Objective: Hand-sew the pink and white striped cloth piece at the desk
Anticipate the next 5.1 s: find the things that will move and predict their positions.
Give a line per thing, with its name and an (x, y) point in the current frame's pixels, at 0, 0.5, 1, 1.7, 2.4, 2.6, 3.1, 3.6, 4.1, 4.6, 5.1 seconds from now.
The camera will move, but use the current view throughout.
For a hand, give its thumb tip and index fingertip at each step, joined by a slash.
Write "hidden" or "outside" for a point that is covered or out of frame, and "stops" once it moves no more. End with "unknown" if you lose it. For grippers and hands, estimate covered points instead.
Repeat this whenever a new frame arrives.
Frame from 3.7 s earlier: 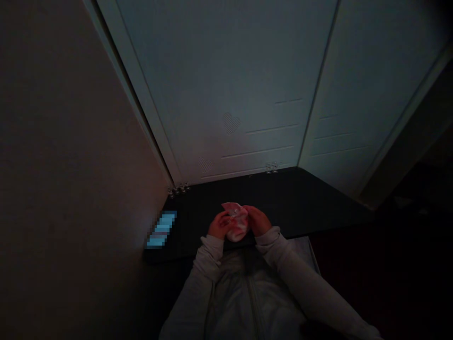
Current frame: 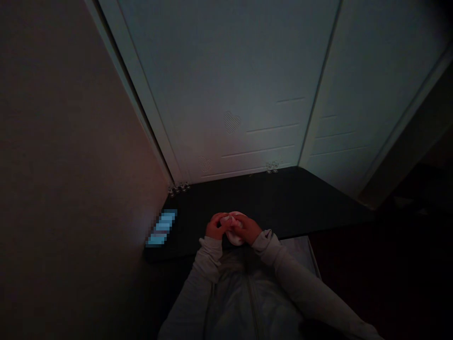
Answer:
right hand: (232, 227)/(227, 220) (231, 228)/(228, 222) (233, 228)/(229, 223) (233, 225)/(234, 219) (234, 224)/(232, 223) (234, 224)/(233, 224) (234, 228)/(231, 228) (234, 228)/(233, 229) (236, 220)/(234, 214) (239, 217)/(239, 217) (240, 216)/(237, 214)

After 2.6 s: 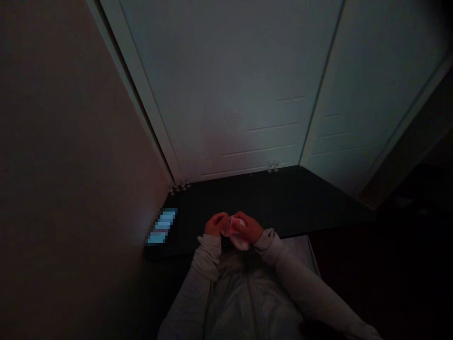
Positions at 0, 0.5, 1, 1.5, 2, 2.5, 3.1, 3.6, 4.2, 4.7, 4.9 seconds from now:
pink and white striped cloth: (238, 233) (238, 235) (238, 235) (236, 227) (241, 223) stops
left hand: (228, 218)/(226, 215) (228, 219)/(227, 215) (228, 218)/(225, 215) (231, 221)/(226, 214) (236, 224)/(228, 217) (235, 224)/(227, 216) (235, 225)/(229, 217) (236, 226)/(230, 217) (231, 221)/(226, 215) stops
right hand: (234, 223)/(233, 223) (234, 226)/(231, 226) (234, 226)/(233, 227) (236, 219)/(234, 213) (239, 216)/(239, 216) (240, 215)/(237, 213) (242, 212)/(240, 218) (241, 214)/(240, 218) (240, 218)/(241, 215) stops

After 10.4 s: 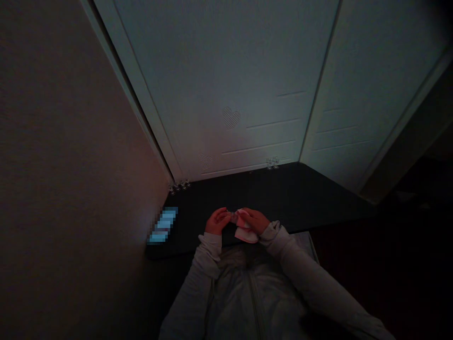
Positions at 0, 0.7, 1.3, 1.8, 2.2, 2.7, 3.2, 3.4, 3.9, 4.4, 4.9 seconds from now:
small metal clip: (232, 216) (224, 220) (232, 215) stops
left hand: (229, 217)/(225, 209) (220, 210)/(215, 211) (233, 220)/(229, 212) (231, 219)/(227, 213) (229, 214)/(227, 212) (229, 218)/(227, 211) stops
right hand: (241, 213)/(236, 216) (245, 208)/(236, 209) (246, 207)/(234, 206) (239, 218)/(239, 212) (243, 218)/(241, 209) (240, 218)/(240, 211) (241, 215)/(241, 216) (242, 212)/(242, 216) (242, 214)/(239, 212) (241, 217)/(243, 215) (241, 214)/(245, 217)

